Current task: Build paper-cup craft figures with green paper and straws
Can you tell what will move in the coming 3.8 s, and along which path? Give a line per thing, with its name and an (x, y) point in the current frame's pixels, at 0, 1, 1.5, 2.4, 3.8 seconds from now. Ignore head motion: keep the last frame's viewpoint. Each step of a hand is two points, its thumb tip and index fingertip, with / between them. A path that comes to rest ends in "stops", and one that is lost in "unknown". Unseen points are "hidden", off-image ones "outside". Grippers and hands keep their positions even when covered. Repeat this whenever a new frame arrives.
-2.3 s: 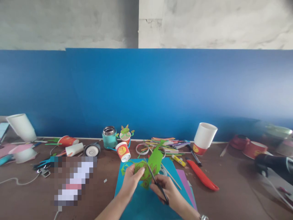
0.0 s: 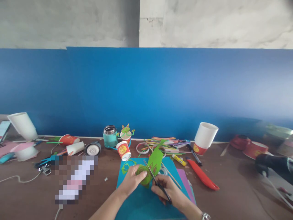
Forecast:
black-handled scissors: (159, 186) (162, 178) (158, 182) stops
right hand: (149, 189)/(154, 188) (152, 180)/(156, 183) (149, 185)/(151, 184) (150, 183)/(152, 185) (148, 185)/(155, 187)

